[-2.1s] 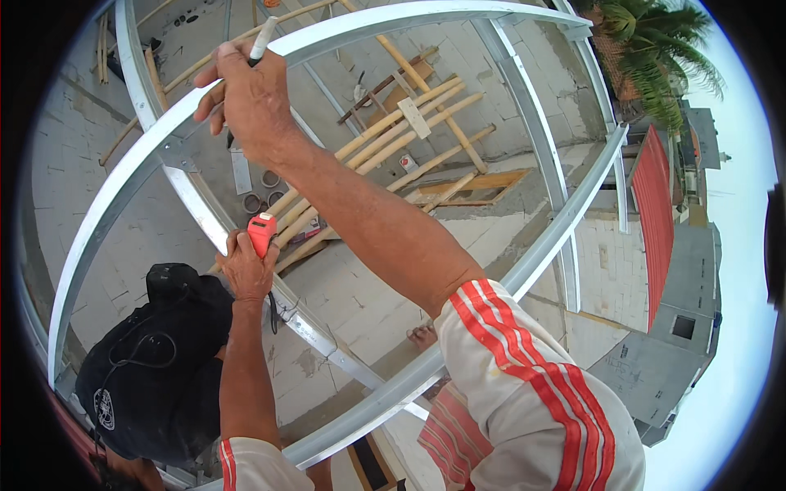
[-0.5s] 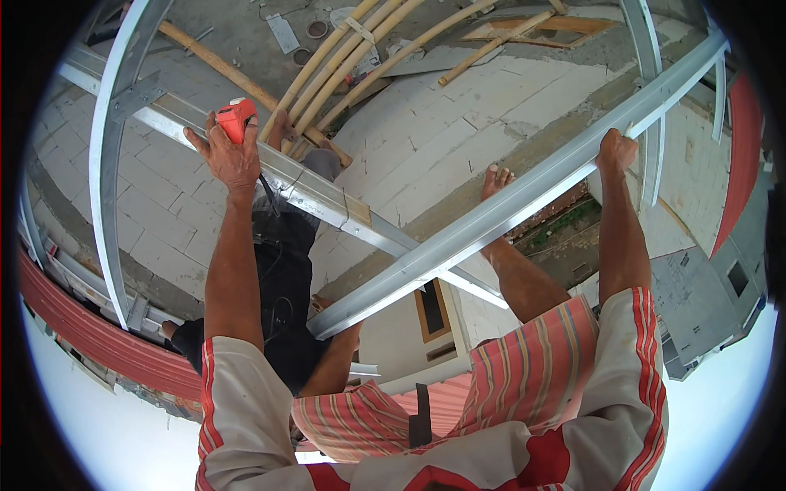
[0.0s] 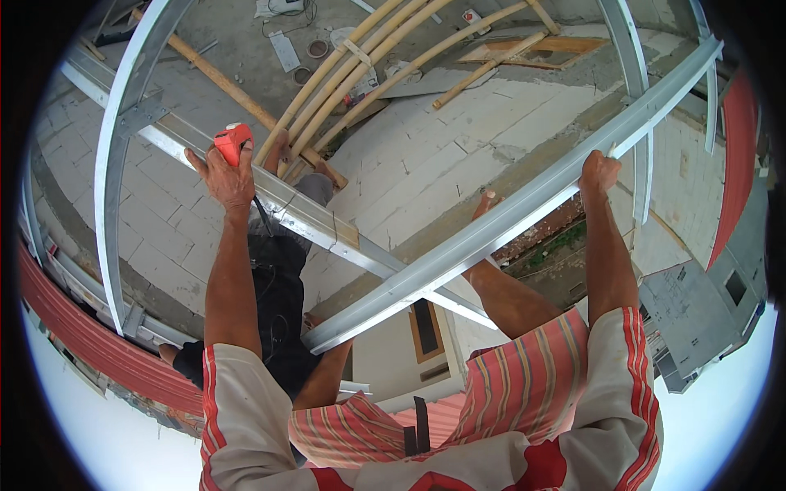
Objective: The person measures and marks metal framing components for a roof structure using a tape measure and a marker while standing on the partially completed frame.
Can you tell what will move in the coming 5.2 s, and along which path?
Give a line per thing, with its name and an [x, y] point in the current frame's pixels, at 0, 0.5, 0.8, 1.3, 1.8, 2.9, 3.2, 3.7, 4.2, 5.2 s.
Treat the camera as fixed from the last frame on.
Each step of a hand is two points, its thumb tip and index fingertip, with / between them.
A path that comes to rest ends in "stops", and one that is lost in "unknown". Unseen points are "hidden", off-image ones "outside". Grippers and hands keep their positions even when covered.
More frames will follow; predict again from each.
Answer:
red tape measure: [233, 142] [234, 142] [230, 145] [228, 148] [225, 149] outside [643, 0] outside outside outside
black and white marker: [610, 153] [613, 159] [609, 166] [600, 163] [590, 159] [575, 141] [567, 138] [563, 141] [585, 172] [637, 125]
left hand: [251, 143]/[228, 143] [250, 145]/[228, 147] [243, 148]/[223, 149] [241, 150]/[221, 152] [239, 151]/[218, 154] outside [648, 14]/outside outside [624, 3]/outside [616, 6]/outside
right hand: [601, 155]/[607, 164] [599, 163]/[604, 169] [594, 167]/[605, 172] [590, 168]/[602, 173] [583, 164]/[597, 172] [570, 146]/[586, 158] [562, 146]/[580, 156] [562, 144]/[579, 155] [591, 161]/[589, 162] [640, 119]/[632, 128]

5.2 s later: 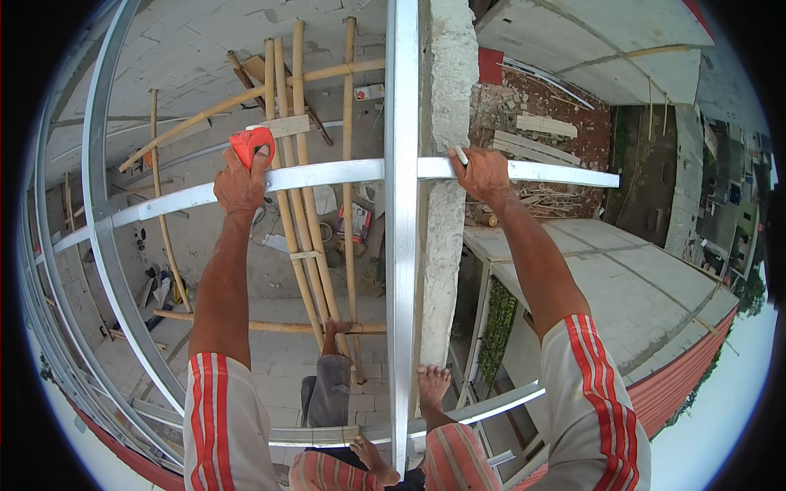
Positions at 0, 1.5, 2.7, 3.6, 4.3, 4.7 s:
red tape measure: [253, 146] [258, 161] [267, 172] [270, 181] [264, 195] [256, 199]
black and white marker: [462, 156] [458, 177] outside outside outside outside
left hand: [264, 149]/[237, 155] [269, 167]/[243, 168] [280, 178]/[256, 182] [281, 187]/[260, 191] [279, 197]/[256, 203] [265, 196]/[250, 200]
right hand: [452, 153]/[464, 163] [451, 177]/[458, 176] outside outside outside outside

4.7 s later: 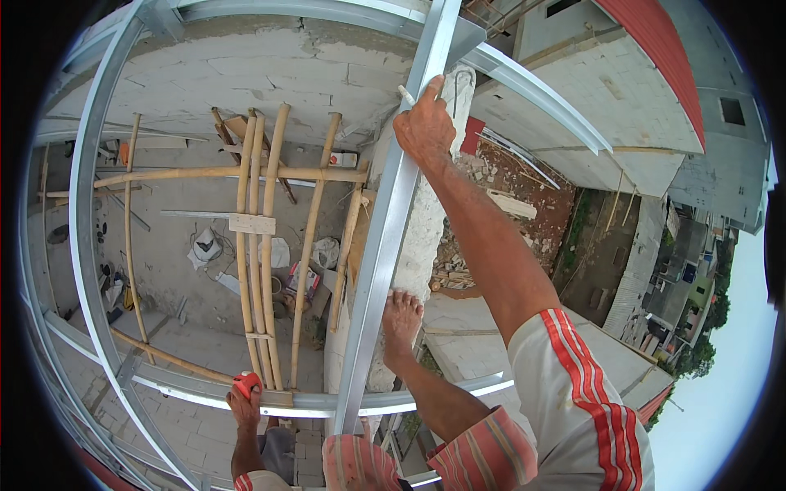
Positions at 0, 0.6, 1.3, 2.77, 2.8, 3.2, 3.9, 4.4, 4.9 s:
red tape measure: [247, 385] [348, 169] [357, 158] outside outside outside outside outside outside
black and white marker: [407, 96] [398, 106] [482, 74] outside outside [539, 7] [545, 17] [538, 17] [536, 28]
left hand: [255, 389]/[241, 382] [358, 166]/[337, 174] [379, 149]/[344, 172] outside outside outside outside outside [342, 7]/outside
right hand: [409, 117]/[445, 80] [402, 121]/[440, 85] [475, 74]/[483, 68] outside/[514, 1] outside/[514, 0] [522, 0]/[518, 5] [528, 2]/[521, 14] [524, 2]/[518, 13] [521, 11]/[518, 20]

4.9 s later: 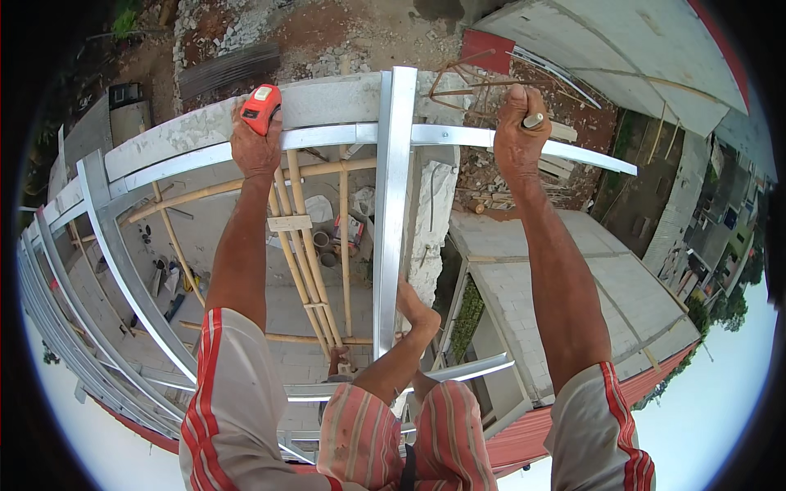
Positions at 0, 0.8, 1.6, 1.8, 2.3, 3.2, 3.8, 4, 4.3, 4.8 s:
red tape measure: [260, 107] [265, 114] [265, 122] [264, 126] [260, 126] [230, 129] [237, 105] [243, 100] [243, 105] [251, 99]
black and white marker: [533, 120] [534, 133] [529, 152] [531, 155] [522, 161] [477, 148] [464, 102] [476, 100] [489, 101] [508, 98]
left hand: [282, 114]/[243, 104] [284, 120]/[243, 106] [284, 128]/[245, 111] [285, 130]/[249, 112] [284, 130]/[251, 115] [246, 130]/[229, 128] [252, 105]/[222, 107] [253, 100]/[232, 99] [259, 103]/[238, 105] [265, 101]/[242, 106]
right hand: [514, 88]/[509, 101] [514, 96]/[507, 110] [512, 113]/[505, 122] [512, 114]/[505, 123] [505, 121]/[500, 127] [469, 111]/[478, 112] [464, 92]/[475, 90] [473, 86]/[474, 83] [478, 84]/[481, 87] [494, 77]/[489, 86]

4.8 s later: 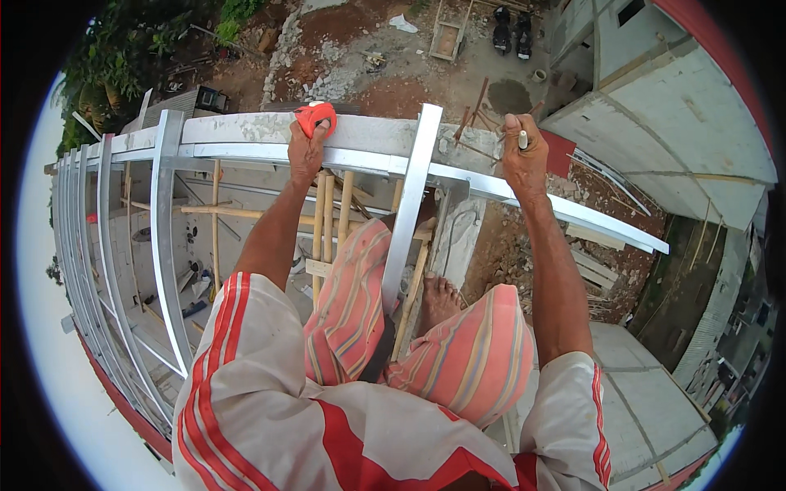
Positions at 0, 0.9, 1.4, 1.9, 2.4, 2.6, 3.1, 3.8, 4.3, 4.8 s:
red tape measure: [316, 119] [315, 117] [310, 111] [310, 108] [332, 127] [346, 133] [336, 117] [314, 117] [317, 120] [322, 117]
black and white marker: [522, 140] [518, 132] [514, 132] [515, 130] [511, 129] [511, 129] [510, 131] [521, 154] [473, 191] [363, 135]
left hand: [326, 122]/[308, 124] [324, 120]/[309, 121] [316, 111]/[310, 114] [310, 109]/[311, 113] [331, 125]/[337, 127] [347, 129]/[350, 134] [345, 117]/[338, 123] [319, 115]/[315, 116] [319, 122]/[313, 120] [324, 119]/[319, 118]
right hand: [508, 118]/[506, 130] [503, 116]/[508, 127] [502, 116]/[511, 127] [503, 115]/[509, 125] [502, 115]/[509, 126] [503, 115]/[510, 126] [502, 117]/[509, 128] [514, 148]/[531, 133] [451, 189]/[470, 188] [375, 143]/[377, 134]

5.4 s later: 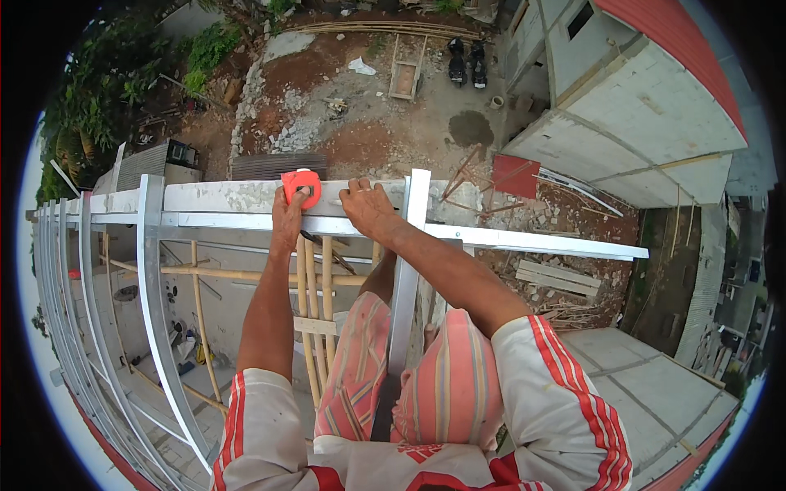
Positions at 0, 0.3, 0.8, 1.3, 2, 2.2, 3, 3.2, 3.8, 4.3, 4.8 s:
red tape measure: [301, 188] [302, 184] [298, 182] [294, 179] [283, 189] [295, 185] [301, 187] [303, 188] [298, 189] [299, 186] [306, 183]
black and white marker: [336, 203] [337, 201] [365, 204] stops
left hand: [305, 188]/[303, 185] [303, 187]/[301, 185] [300, 183]/[299, 180] [295, 175]/[297, 176] [284, 185]/[284, 189] [290, 182]/[291, 185] [308, 185]/[303, 184] [307, 186]/[302, 184] [305, 188]/[302, 189] [304, 185]/[301, 186] [310, 183]/[305, 185]
right hand: [356, 206]/[352, 199] [354, 206]/[351, 196] [449, 238]/[453, 232] [542, 268]/[552, 253] [521, 246]/[527, 232] [528, 244]/[530, 231] [538, 242]/[539, 226] [539, 242]/[540, 224] [527, 246]/[539, 226] [493, 176]/[505, 157] [514, 159]/[510, 162]

